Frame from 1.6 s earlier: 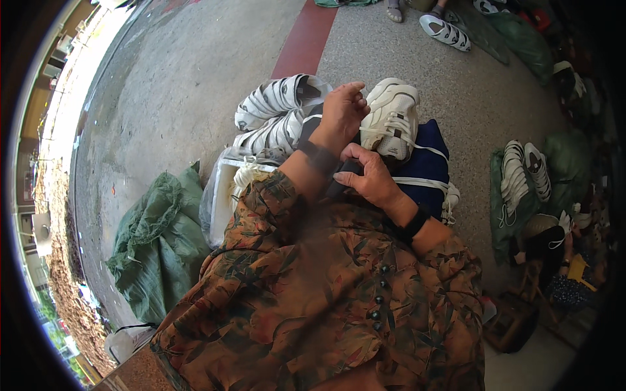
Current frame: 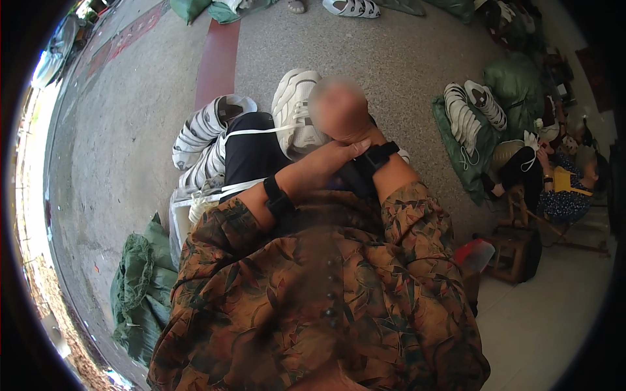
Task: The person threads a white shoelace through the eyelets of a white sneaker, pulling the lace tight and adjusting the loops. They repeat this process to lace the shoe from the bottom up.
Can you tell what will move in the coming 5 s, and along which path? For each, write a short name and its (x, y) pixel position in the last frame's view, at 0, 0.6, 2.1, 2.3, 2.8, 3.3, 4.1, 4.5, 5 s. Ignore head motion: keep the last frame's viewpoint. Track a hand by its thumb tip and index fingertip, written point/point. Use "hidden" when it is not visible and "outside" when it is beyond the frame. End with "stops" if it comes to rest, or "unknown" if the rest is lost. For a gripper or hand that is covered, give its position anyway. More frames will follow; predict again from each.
white shoelace: (284, 128) (324, 123) (304, 119) (306, 118) (309, 119) (302, 117) (303, 109) (305, 108) (314, 108)
left hand: (367, 143)/(371, 148) (311, 139)/(313, 134) (249, 128)/(250, 126) (204, 144)/(206, 142) (165, 185)/(163, 186) (250, 141)/(250, 148) (274, 116)/(278, 117) (281, 113)/(280, 119) (289, 118)/(283, 120)
right hand: (323, 100)/(329, 104) (362, 95)/(364, 97) (352, 114)/(355, 116) (391, 120)/(391, 120) (457, 157)/(458, 157) (350, 132)/(354, 135) (326, 117)/(332, 121) (324, 115)/(329, 119) (326, 124)/(326, 121)

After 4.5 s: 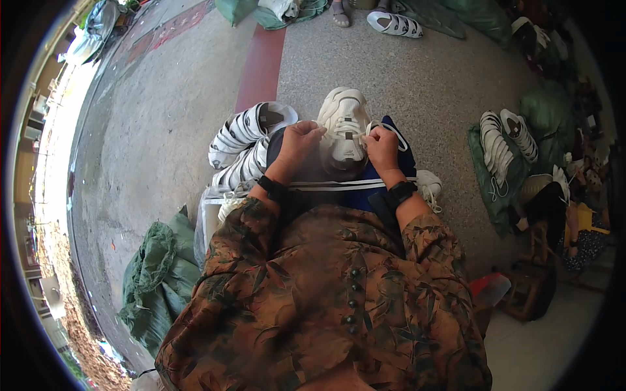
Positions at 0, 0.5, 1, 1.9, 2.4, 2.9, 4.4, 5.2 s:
white sneaker upper: (344, 131) (344, 127) (342, 118) (341, 123) (347, 115) (346, 130) stops
left hand: (324, 130)/(323, 135) (331, 136)/(325, 136) (337, 144)/(333, 143) (326, 137)/(321, 139) (361, 147)/(359, 146) (292, 148)/(292, 149) (333, 116)/(334, 123) (252, 157)/(252, 158)
right hand: (366, 137)/(370, 141) (367, 145)/(367, 143) (352, 139)/(355, 139) (355, 130)/(357, 133) (400, 125)/(396, 135) (443, 153)/(444, 161) (365, 131)/(368, 135) (453, 155)/(454, 155)

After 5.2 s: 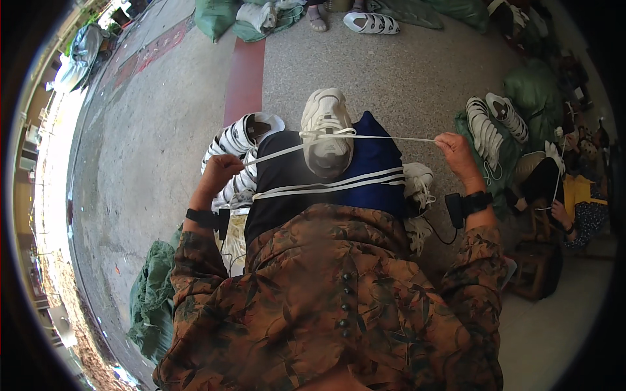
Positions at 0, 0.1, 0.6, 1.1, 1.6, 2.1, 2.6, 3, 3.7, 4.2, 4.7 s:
white sneaker upper: (327, 132) (327, 132) (327, 130) (326, 124) (326, 122) (325, 131) (323, 125) (323, 123) (325, 121) (327, 128) (384, 113)
white shoelace: (329, 136) (330, 136) (331, 132) (336, 131) (341, 131) (327, 133) (332, 130) (333, 130) (341, 131) (338, 133) (401, 97)
left hand: (241, 167)/(241, 168) (235, 172)/(234, 172) (307, 160)/(308, 165) (336, 156)/(334, 155) (341, 156)/(336, 153) (295, 158)/(295, 164) (300, 142)/(298, 144) (309, 139)/(307, 138) (318, 151)/(312, 149) (313, 147)/(300, 135) (325, 166)/(324, 157)
right hand: (438, 142)/(438, 142) (444, 139)/(445, 139) (355, 138)/(360, 141) (350, 140)/(354, 144) (347, 141)/(351, 145) (338, 142)/(344, 146) (319, 153)/(315, 149) (319, 154)/(314, 146) (321, 149)/(319, 152) (332, 173)/(331, 170) (384, 130)/(388, 117)

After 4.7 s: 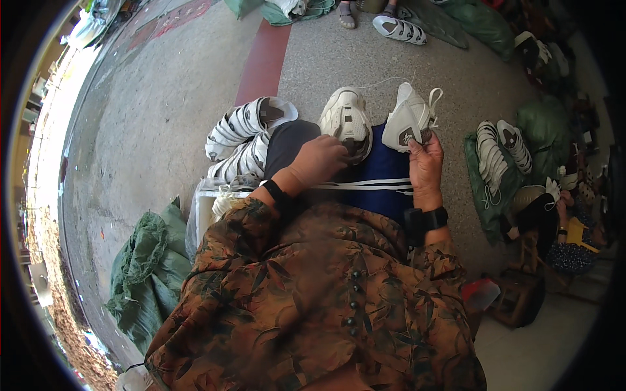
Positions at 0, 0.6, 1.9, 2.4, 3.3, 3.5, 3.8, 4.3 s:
white sneaker upper: (407, 121) (400, 112) (427, 187) stops
white sneaker upper: (345, 121) (294, 95) (353, 117) (355, 125) (364, 130) stops
white shoelace: (428, 109) (421, 98) hidden hidden hidden hidden (432, 200) (432, 200)
white shoelace: (352, 184) (352, 184) (352, 184) (352, 184) (384, 181) (399, 173) (374, 180) (367, 138)
left hand: (339, 163)/(341, 154) (289, 120)/(286, 110) (353, 145)/(356, 130) (353, 165)/(354, 160) (361, 180)/(363, 177) (381, 174)/(375, 177) (314, 128)/(318, 133) (254, 123)/(260, 134)
right hand: (407, 139)/(412, 126) (394, 138)/(398, 128) (367, 154)/(374, 146) (388, 164)/(389, 163) (394, 172)/(397, 172) (405, 163)/(411, 168) (413, 164)/(415, 168) (429, 161)/(427, 163)

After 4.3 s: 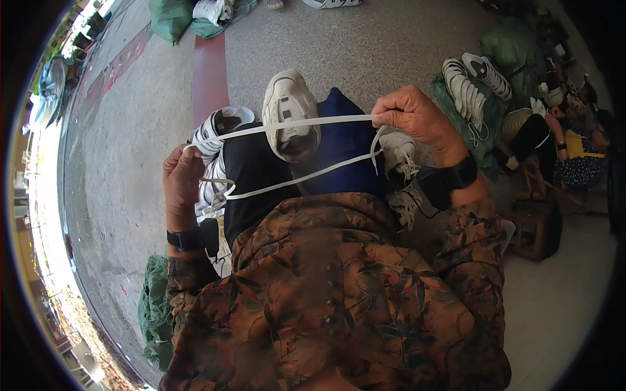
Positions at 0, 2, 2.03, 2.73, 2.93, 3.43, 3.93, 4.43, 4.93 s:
white shoelace: (289, 124) (221, 163) (220, 163) (274, 98) (277, 97) (277, 96) (283, 94) (280, 95) (275, 96)
left hand: (191, 149)/(201, 156) (277, 120)/(278, 120) (278, 118)/(279, 119) (276, 105)/(275, 107) (276, 104)/(276, 104) (279, 103)/(277, 104) (283, 104)/(281, 103) (285, 100)/(281, 99) (269, 109)/(268, 106)
right hand: (371, 122)/(372, 125) (295, 114)/(306, 107) (295, 113)/(305, 106) (292, 102)/(302, 100) (293, 102)/(302, 103) (291, 106)/(295, 96) (289, 102)/(292, 95) (294, 99)/(297, 97) (301, 95)/(305, 96)

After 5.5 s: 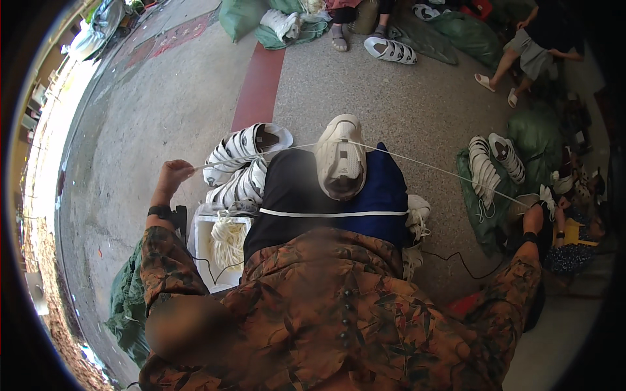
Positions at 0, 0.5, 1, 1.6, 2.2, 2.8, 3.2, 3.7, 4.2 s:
white sneaker upper: (341, 156) (341, 156) (340, 157) (338, 153) (340, 138) (339, 139) (338, 155) stops
white shoelace: (344, 142) (342, 139) (327, 145) (317, 149) (293, 158) (351, 145) (336, 146) stops
left hand: (192, 169)/(192, 170) (161, 202)/(162, 202) (181, 233)/(181, 237) (206, 212)/(206, 213) (354, 154)/(348, 156) (345, 156)/(342, 155) (313, 166)/(319, 158) (326, 142)/(326, 145) (331, 140)/(331, 137)
right hand: (529, 206)/(530, 207) (400, 159)/(403, 161) (356, 139)/(358, 139) (351, 137)/(353, 138) (354, 144)/(352, 142) (351, 148)/(352, 146) (347, 152)/(346, 149) (339, 157)/(340, 146) (339, 158)/(341, 141)

